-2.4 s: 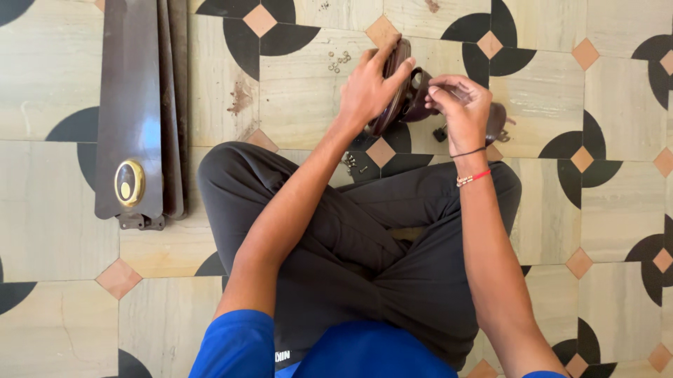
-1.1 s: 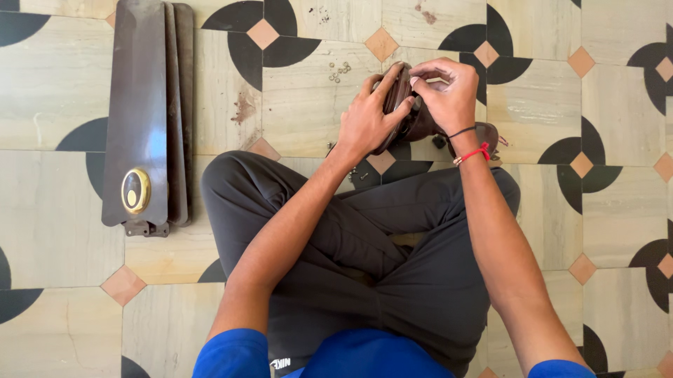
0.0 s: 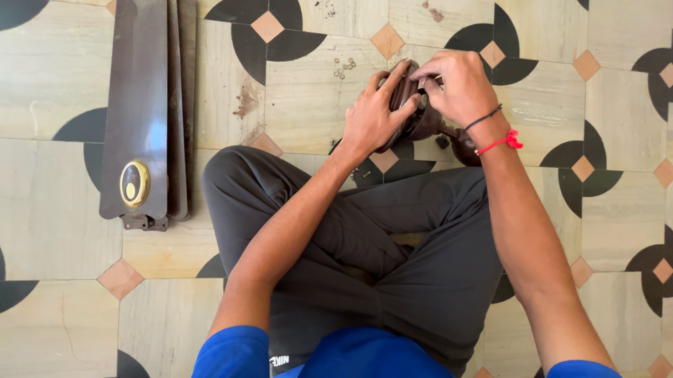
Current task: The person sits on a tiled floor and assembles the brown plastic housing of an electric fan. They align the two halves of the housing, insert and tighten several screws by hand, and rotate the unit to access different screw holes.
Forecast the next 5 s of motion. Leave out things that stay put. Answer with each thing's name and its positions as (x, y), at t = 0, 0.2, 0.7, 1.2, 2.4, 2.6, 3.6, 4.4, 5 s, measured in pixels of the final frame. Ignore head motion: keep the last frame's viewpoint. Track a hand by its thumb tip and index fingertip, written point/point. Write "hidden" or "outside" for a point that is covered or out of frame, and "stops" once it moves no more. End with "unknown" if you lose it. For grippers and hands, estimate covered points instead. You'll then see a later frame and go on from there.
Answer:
brown ceiling fan motor housing with downrod: (408, 101) (408, 101) (402, 103) (398, 105) (401, 91) (399, 89) (404, 88) (395, 82) (392, 80)
small metal screw: (419, 83) (422, 80) (413, 75) hidden (415, 106) (415, 109) (415, 123) (408, 125) (407, 132)
left hand: (416, 100)/(406, 59) (423, 104)/(410, 58) (430, 127)/(404, 54) (412, 143)/(401, 52) (413, 120)/(390, 42) (413, 119)/(388, 42) (414, 109)/(379, 37) (406, 93)/(366, 37) (399, 88)/(361, 37)
right hand: (425, 81)/(414, 74) (425, 76)/(426, 67) (421, 70)/(424, 51) (412, 63)/(410, 32) (419, 102)/(424, 89) (416, 99)/(416, 78) (417, 123)/(432, 115) (412, 123)/(430, 122) (411, 131)/(425, 124)

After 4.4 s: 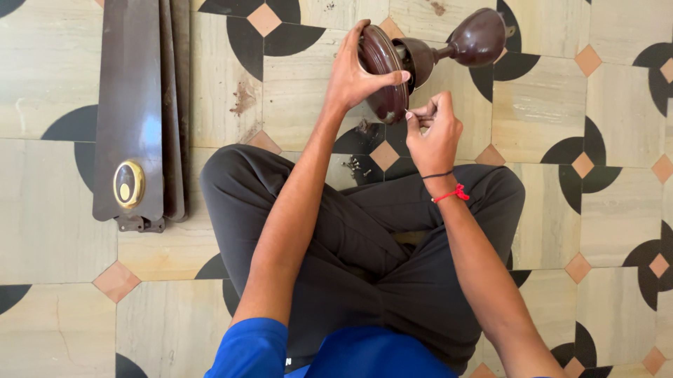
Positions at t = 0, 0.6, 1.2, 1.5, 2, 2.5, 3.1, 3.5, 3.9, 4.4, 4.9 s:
brown ceiling fan motor housing with downrod: (394, 67) (391, 65) (391, 62) (381, 65) (374, 68) (375, 71) (377, 81) (386, 81) (383, 77) stops
small metal screw: (407, 111) (406, 119) (406, 122) (406, 124) (414, 114) (408, 120) (406, 121) (405, 121) (404, 122) (394, 121) (387, 127)
left hand: (405, 79)/(364, 20) (398, 73)/(359, 20) (400, 64)/(354, 19) (380, 52)/(346, 19) (371, 57)/(341, 19) (365, 50)/(337, 31) (370, 52)/(341, 42) (400, 92)/(374, 29) (396, 82)/(365, 29) (396, 77)/(361, 27) (396, 75)/(360, 26)
right hand: (411, 110)/(429, 109) (410, 118)/(424, 111) (372, 133)/(380, 132) (407, 128)/(411, 119) (408, 112)/(408, 106) (403, 121)/(403, 117) (399, 129)/(399, 125) (395, 124)/(394, 121) (405, 126)/(405, 123) (397, 125)/(397, 120) (390, 129)/(391, 127)

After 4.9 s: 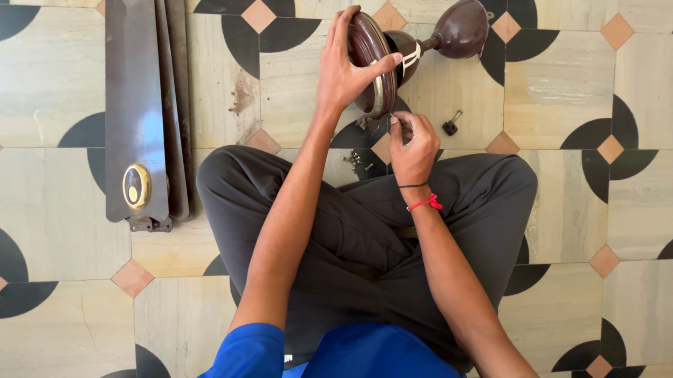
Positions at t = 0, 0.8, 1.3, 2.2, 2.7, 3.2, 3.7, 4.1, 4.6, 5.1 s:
brown ceiling fan motor housing with downrod: (381, 60) (383, 56) (381, 59) (372, 52) (372, 60) (369, 76) (364, 71) (361, 71) (369, 71) (377, 63)
small metal screw: (391, 116) (391, 113) (387, 111) (380, 105) (385, 114) (387, 123) (384, 117) (377, 117) (391, 107) (389, 101)
left hand: (397, 59)/(356, 6) (403, 56)/(354, 4) (398, 51)/(352, 8) (384, 63)/(334, 2) (379, 65)/(330, 16) (361, 57)/(332, 46) (346, 46)/(324, 50) (338, 42)/(329, 50) (345, 34)/(325, 38) (395, 78)/(350, 15)
right hand: (394, 118)/(396, 116) (393, 115)/(396, 116) (385, 113)/(389, 116) (381, 106)/(385, 108) (386, 114)/(392, 115) (390, 124)/(395, 124) (387, 118)/(392, 118) (378, 119)/(383, 117) (392, 109)/(398, 107) (389, 103)/(397, 103)

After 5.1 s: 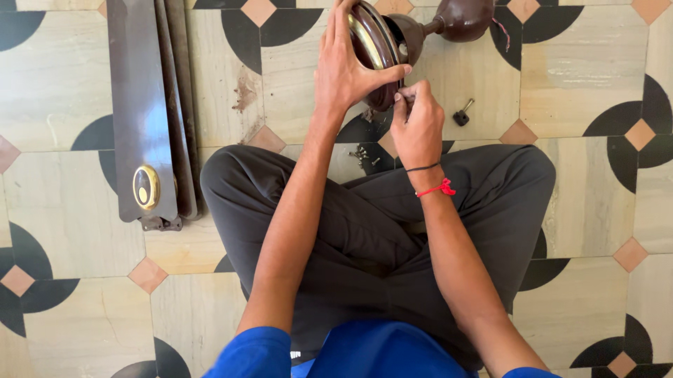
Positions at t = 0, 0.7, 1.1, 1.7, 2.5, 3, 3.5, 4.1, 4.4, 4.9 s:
brown ceiling fan motor housing with downrod: (384, 51) (371, 41) (368, 41) (365, 39) (351, 54) (358, 63) (365, 71) (376, 80) (385, 78) (385, 77)
small metal screw: (397, 93) (390, 97) (386, 97) (385, 95) (386, 103) (395, 105) hidden hidden hidden hidden
left hand: (404, 68)/outside (387, 43)/outside (385, 38)/outside (372, 29)/outside (353, 71)/(307, 14) (357, 93)/(313, 17) (374, 108)/(337, 27) (388, 112)/(352, 28) (396, 110)/(352, 22) (393, 113)/(347, 19)
right hand: (398, 95)/(407, 96) (391, 96)/(395, 101) (387, 99)/(389, 101) (388, 98)/(390, 98) (394, 98)/(396, 98) (401, 107)/(401, 107) (411, 122)/(412, 121) (380, 139)/(368, 33) (392, 127)/(368, 28) (396, 122)/(371, 23)

